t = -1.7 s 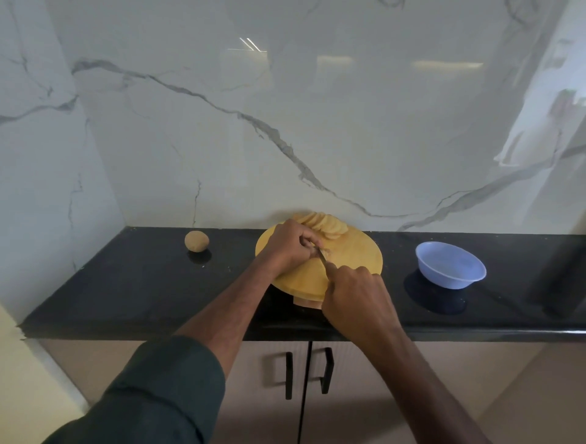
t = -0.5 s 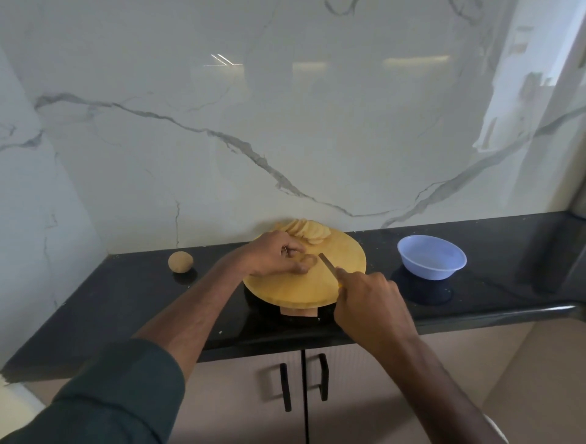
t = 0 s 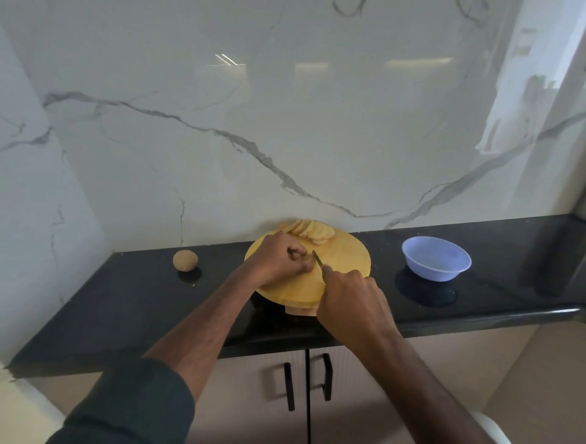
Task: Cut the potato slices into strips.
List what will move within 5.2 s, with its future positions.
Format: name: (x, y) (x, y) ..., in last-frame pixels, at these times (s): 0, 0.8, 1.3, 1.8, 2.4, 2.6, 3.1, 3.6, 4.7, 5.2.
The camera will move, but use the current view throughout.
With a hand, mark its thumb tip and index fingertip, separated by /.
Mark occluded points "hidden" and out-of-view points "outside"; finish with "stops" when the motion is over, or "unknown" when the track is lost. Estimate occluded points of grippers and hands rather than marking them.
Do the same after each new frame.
small knife with yellow handle: (321, 265) (315, 256) (315, 264) (322, 254) (311, 257) (311, 259) (325, 266) (309, 257) stops
left hand: (311, 264)/(295, 264) (308, 258)/(299, 263) (308, 257)/(298, 265) (307, 259)/(289, 264) (306, 259)/(298, 265) (311, 257)/(303, 261) (306, 260)/(299, 263) stops
right hand: (327, 287)/(322, 256) (324, 272)/(316, 259) (320, 282)/(315, 273) (326, 270)/(319, 251) (319, 270)/(313, 263) (320, 274)/(315, 270) (336, 281)/(324, 264) (317, 272)/(310, 260) (317, 270)/(308, 257) (317, 272)/(314, 270)

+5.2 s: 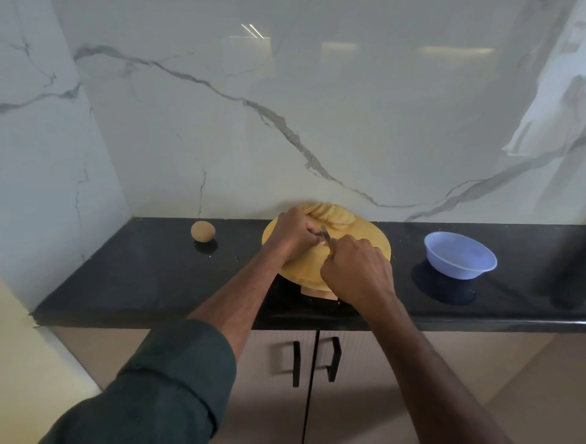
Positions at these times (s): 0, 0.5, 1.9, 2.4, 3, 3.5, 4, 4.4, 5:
small knife with yellow handle: (329, 240) (326, 241) (358, 245) (373, 241) (369, 220) (366, 216) (366, 218) (365, 220) (344, 243)
small stack of potato slices: (320, 238) (320, 238) (364, 240) (373, 237) stops
small stack of potato slices: hidden hidden hidden hidden hidden (302, 207) (301, 206) (317, 228) (322, 237)
left hand: (321, 243)/(319, 246) (326, 240)/(317, 243) (322, 232)/(335, 230) (329, 230)/(336, 230) (299, 213)/(296, 206) (303, 207)/(304, 197) (299, 208)/(303, 198) (323, 232)/(328, 225) (331, 242)/(331, 238)
right hand: (337, 255)/(333, 253) (333, 260)/(328, 256) (366, 263)/(361, 257) (380, 260)/(374, 248) (374, 243)/(373, 215) (369, 245)/(371, 217) (370, 246)/(370, 218) (369, 246)/(369, 216) (350, 260)/(345, 236)

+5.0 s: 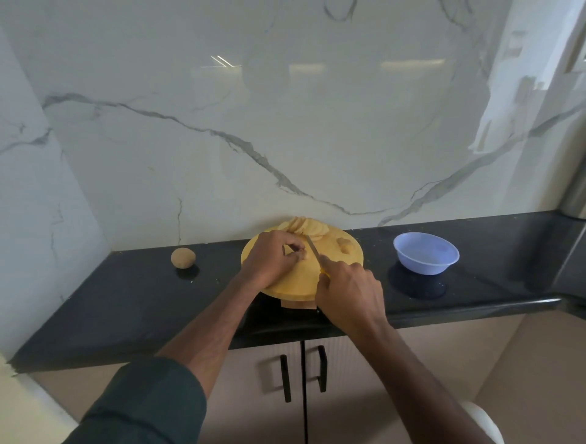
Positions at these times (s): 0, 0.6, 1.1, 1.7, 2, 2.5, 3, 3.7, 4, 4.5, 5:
small knife with yellow handle: (317, 254) (311, 254) (311, 254) (307, 254) (307, 258) (325, 266) (308, 254) (306, 253) (304, 251) (306, 258) (323, 267)
left hand: (306, 254)/(306, 250) (304, 252)/(305, 246) (301, 252)/(304, 250) (300, 250)/(311, 243) (295, 253)/(308, 258) (301, 251)/(313, 248) (302, 253)/(301, 231) (300, 252)/(300, 233) (298, 252)/(304, 233) (292, 252)/(310, 254) (298, 251)/(309, 245)
right hand: (323, 269)/(317, 247) (318, 267)/(312, 249) (316, 265)/(310, 246) (313, 266)/(307, 261) (313, 272)/(308, 268) (336, 276)/(329, 264) (312, 269)/(308, 247) (311, 267)/(306, 247) (313, 266)/(306, 259) (309, 273)/(306, 270) (331, 280)/(322, 262)

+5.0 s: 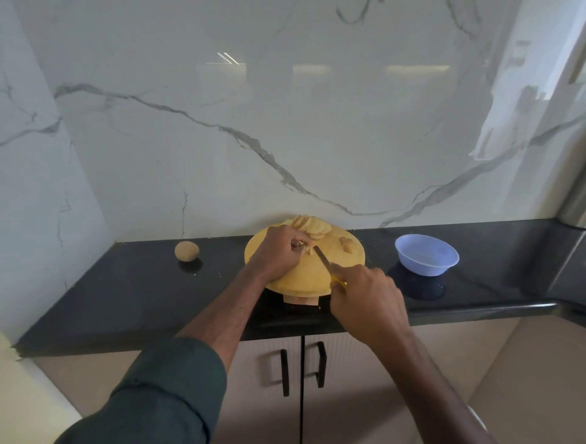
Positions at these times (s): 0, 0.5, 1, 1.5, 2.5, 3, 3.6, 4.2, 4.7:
small knife with yellow handle: (327, 264) (319, 261) (308, 251) (307, 250) (305, 254) (315, 268) (322, 259) (318, 257) (313, 256)
left hand: (301, 248)/(312, 243) (301, 251)/(307, 246) (301, 250)/(298, 237) (300, 251)/(297, 241) (291, 244)/(309, 242) (295, 247)/(310, 244) (302, 252)/(314, 241) (307, 256)/(304, 249) (302, 255)/(287, 258)
right hand: (334, 277)/(326, 259) (324, 274)/(320, 271) (312, 265)/(309, 247) (314, 268)/(309, 256) (310, 266)/(307, 263) (324, 282)/(317, 269) (327, 271)/(323, 261) (323, 270)/(317, 261) (318, 272)/(313, 267)

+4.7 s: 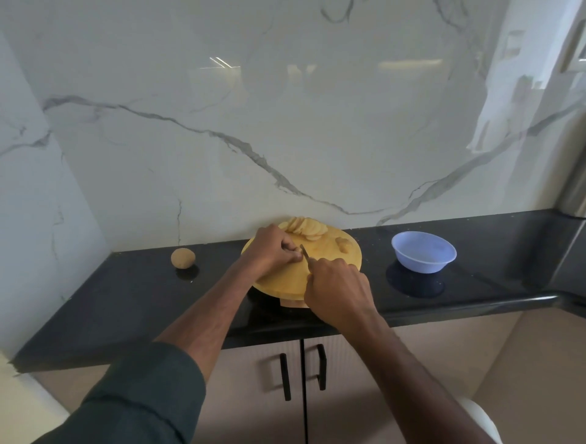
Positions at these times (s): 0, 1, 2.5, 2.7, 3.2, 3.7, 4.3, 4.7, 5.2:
small knife with yellow handle: (308, 258) (310, 250) (300, 254) (302, 258) (312, 270) (312, 267) (316, 271) (325, 252) (305, 255)
left hand: (298, 257)/(283, 261) (300, 252)/(294, 261) (298, 253)/(297, 257) (298, 252)/(296, 258) (297, 253)/(297, 256) (297, 253)/(295, 261) (300, 253)/(288, 256) (297, 254)/(288, 263) (294, 254)/(294, 254)
right hand: (313, 274)/(309, 269) (313, 264)/(310, 249) (307, 267)/(304, 267) (310, 273)/(304, 269) (320, 282)/(313, 272) (319, 274)/(314, 263) (327, 282)/(317, 263) (330, 263)/(325, 243) (309, 266)/(306, 246)

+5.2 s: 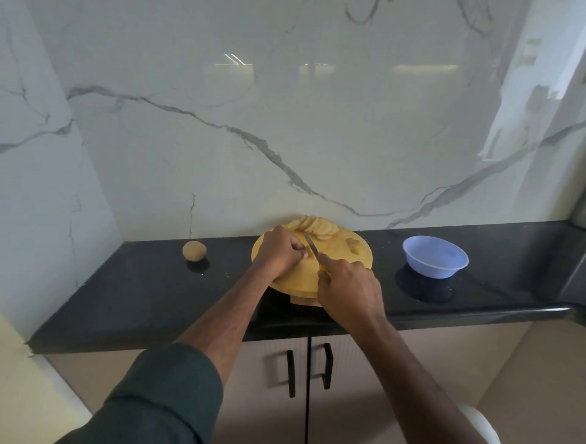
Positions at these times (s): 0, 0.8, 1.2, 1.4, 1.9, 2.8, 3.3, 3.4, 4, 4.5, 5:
small knife with yellow handle: (317, 254) (311, 250) (309, 248) (308, 249) (310, 254) (320, 272) (309, 263) (312, 263) (347, 254) (331, 245) (326, 244)
small stack of potato slices: (307, 252) (304, 252) (306, 251) (305, 251) (306, 252) (309, 251) (310, 251) (311, 251) (349, 246) stops
left hand: (305, 252)/(305, 253) (305, 252)/(292, 263) (302, 252)/(288, 263) (300, 252)/(288, 264) (300, 252)/(299, 261) (309, 251)/(308, 251) (295, 239)/(297, 243) (297, 241)/(301, 249) (304, 243)/(316, 241) (303, 241)/(308, 250) (295, 233)/(293, 214)
right hand: (321, 265)/(318, 245) (321, 268)/(314, 260) (323, 266)/(318, 262) (319, 267)/(312, 260) (315, 269)/(312, 270) (329, 283)/(320, 269) (318, 274)/(309, 262) (323, 273)/(312, 264) (358, 264)/(352, 264) (336, 256)/(329, 237) (331, 252)/(327, 233)

